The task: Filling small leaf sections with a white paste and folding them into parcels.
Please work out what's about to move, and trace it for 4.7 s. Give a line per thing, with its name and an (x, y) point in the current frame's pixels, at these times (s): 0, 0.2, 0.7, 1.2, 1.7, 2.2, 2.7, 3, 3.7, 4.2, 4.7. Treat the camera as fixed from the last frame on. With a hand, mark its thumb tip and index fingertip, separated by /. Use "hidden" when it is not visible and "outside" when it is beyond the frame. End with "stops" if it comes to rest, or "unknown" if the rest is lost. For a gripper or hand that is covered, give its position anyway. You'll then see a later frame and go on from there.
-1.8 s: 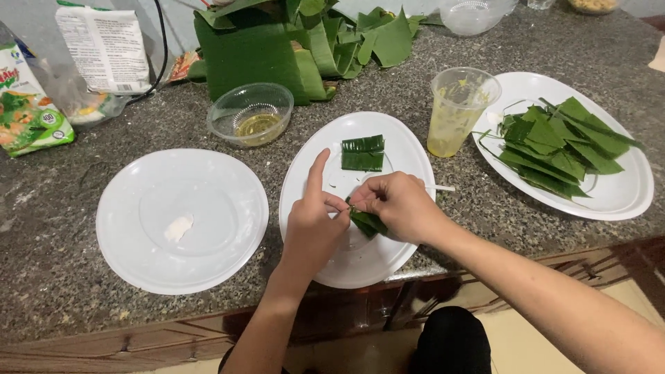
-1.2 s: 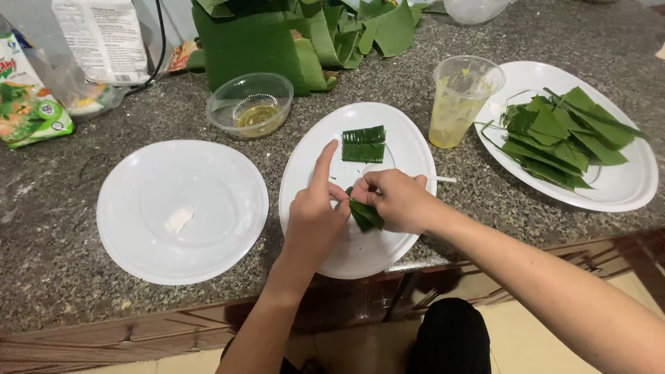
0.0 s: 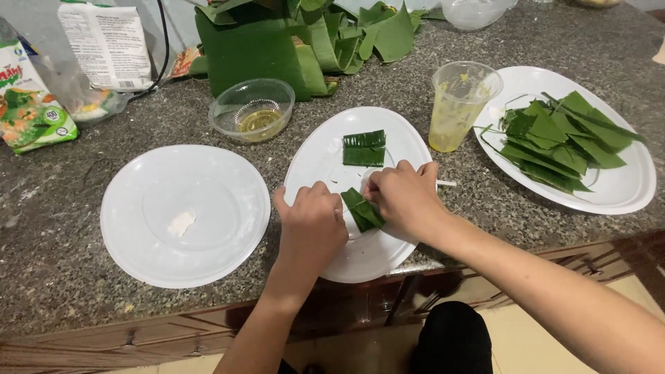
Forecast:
folded banana leaf parcel: (361, 210) (360, 209) (358, 210) (356, 211) (352, 207) (353, 208) (356, 209) (355, 208) (367, 120) (357, 128) (372, 126)
left hand: (329, 204)/(335, 219) (328, 206)/(334, 211) (342, 217)/(348, 196) (337, 207)/(340, 203) (338, 208)/(335, 208) (337, 208)/(336, 207) (338, 205)/(338, 207) (331, 211)/(331, 205) (332, 217)/(332, 199) (320, 217)/(312, 190) (365, 223)/(367, 195)
right hand: (367, 203)/(375, 208) (369, 202)/(374, 206) (378, 227)/(371, 217) (357, 238)/(357, 216) (352, 226)/(353, 201) (367, 210)/(375, 214) (373, 206)/(378, 211) (366, 195)/(377, 204) (365, 121)/(368, 117) (382, 117)/(355, 110) (578, 63)/(576, 53)

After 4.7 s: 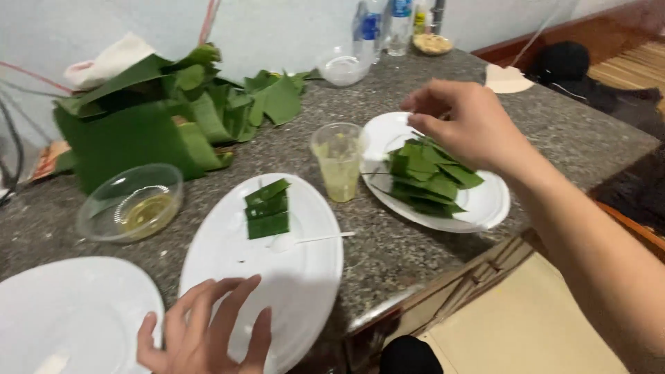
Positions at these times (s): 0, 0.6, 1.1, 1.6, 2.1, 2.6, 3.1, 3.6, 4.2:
small banana leaf piece: hidden (422, 162) (436, 114) (425, 140) (424, 159) (424, 159) hidden hidden hidden
small banana leaf piece: hidden hidden hidden hidden (453, 141) (442, 132) (456, 86) (359, 250) (457, 156)
left hand: (265, 309)/(259, 279) (306, 303)/(306, 277) (331, 293)/(327, 266) (322, 295)/(320, 270) (274, 333)/(281, 289) (316, 309)/(311, 279) (337, 295)/(334, 269) (354, 272)/(358, 276) (316, 307)/(320, 300)
right hand: (410, 120)/(407, 111) (422, 153)/(430, 158) (454, 114)/(457, 119) (451, 137)/(444, 130) (449, 139)/(462, 147) (446, 125)/(452, 138) (460, 87)/(456, 100) (366, 254)/(388, 269) (462, 147)/(454, 146)

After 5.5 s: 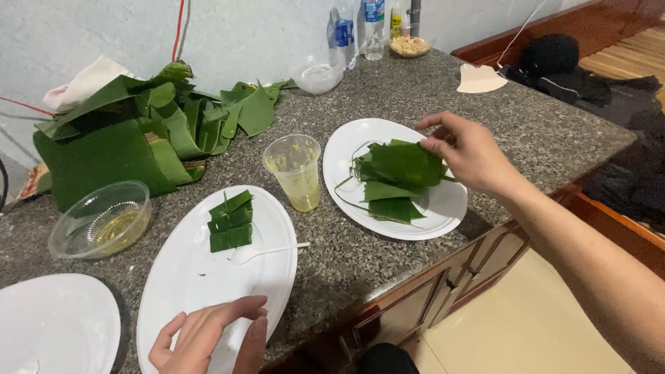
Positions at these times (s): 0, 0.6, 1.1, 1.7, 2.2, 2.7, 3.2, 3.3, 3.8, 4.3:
rectangular banana leaf section: (407, 164) (309, 220) (181, 292) (202, 292) (198, 292) (198, 287) (207, 285) (217, 284) (221, 300) (221, 300)
white plastic spoon: (266, 251) (266, 251) (266, 251) (266, 251) (266, 251) (266, 251) (262, 247) (261, 246) (256, 242) (262, 244)
left hand: (260, 316)/(270, 306) (294, 291)/(326, 285) (167, 310)/(161, 330) (167, 317)/(167, 333) (161, 320)/(164, 336) (164, 316)/(165, 325) (151, 336)/(151, 329) (130, 342)/(132, 341) (204, 351)/(207, 334) (179, 356)/(181, 332)
right hand: (425, 142)/(417, 130) (370, 247)/(354, 256) (223, 286)/(224, 268) (230, 281)/(234, 270) (226, 286)/(230, 273) (211, 295)/(212, 278) (193, 291)/(206, 308) (195, 293)/(206, 270) (256, 253)/(255, 242) (257, 261)/(253, 244)

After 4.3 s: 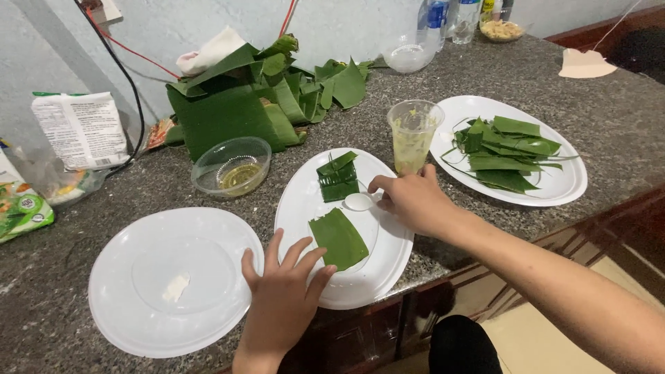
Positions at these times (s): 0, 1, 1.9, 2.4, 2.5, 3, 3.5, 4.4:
white plastic spoon: (372, 199) (320, 231) (173, 283) (190, 280) (180, 283) (280, 217) (236, 165) (358, 237)
left hand: (332, 271)/(325, 255) (128, 324)/(117, 303) (141, 351)/(150, 323) (158, 345)/(156, 335) (157, 345)/(155, 338) (155, 369)/(152, 323) (134, 344)/(112, 308) (334, 317)/(307, 281)
right hand: (379, 209)/(373, 195) (325, 232)/(325, 240) (170, 290)/(188, 285) (186, 297)/(201, 291) (179, 289)/(193, 291) (269, 226)/(281, 234) (243, 164)/(241, 161) (359, 237)/(349, 236)

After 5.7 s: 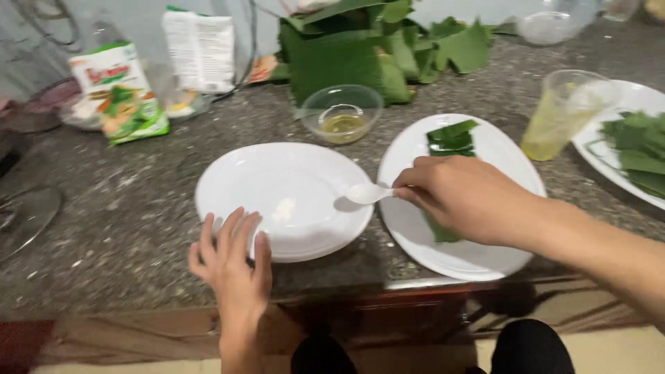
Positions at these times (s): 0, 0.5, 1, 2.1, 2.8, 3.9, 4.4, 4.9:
white plastic spoon: (386, 192) (281, 203) (275, 205) (286, 199) (284, 209) (291, 186) (273, 188) (324, 184)
left hand: (262, 235)/(261, 219) (262, 263)/(264, 243) (265, 261)/(266, 245) (271, 263)/(272, 247) (269, 266)/(273, 249) (272, 264)/(272, 245) (270, 264)/(271, 245) (265, 267)/(267, 244)
right hand: (396, 196)/(402, 199) (310, 206)/(293, 198) (305, 207)/(288, 200) (293, 210)/(303, 214) (283, 221)/(295, 207) (296, 186)/(310, 195) (273, 188)/(285, 200) (326, 180)/(339, 202)

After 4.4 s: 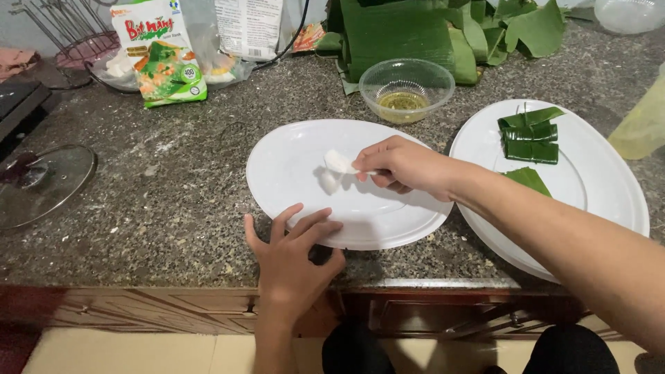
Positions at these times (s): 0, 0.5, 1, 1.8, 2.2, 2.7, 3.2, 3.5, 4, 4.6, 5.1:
white plastic spoon: (353, 167) (414, 167) (555, 195) (570, 194) (578, 189) (580, 189) (559, 189) (571, 195) (588, 189) (577, 197) (579, 182)
left hand: (340, 252)/(341, 231) (336, 254)/(338, 229) (505, 228)/(503, 210) (551, 228)/(522, 196) (554, 226)/(521, 201) (550, 224)/(512, 197) (551, 227)/(514, 191) stops
right hand: (353, 167)/(366, 182) (417, 163)/(430, 190) (565, 201)/(554, 198) (599, 202)/(567, 210) (610, 195)/(566, 201) (612, 199)/(569, 198) (572, 188)/(547, 202) (584, 202)/(557, 215) (612, 190)/(573, 201) (599, 197)/(565, 205) (604, 191)/(570, 199)

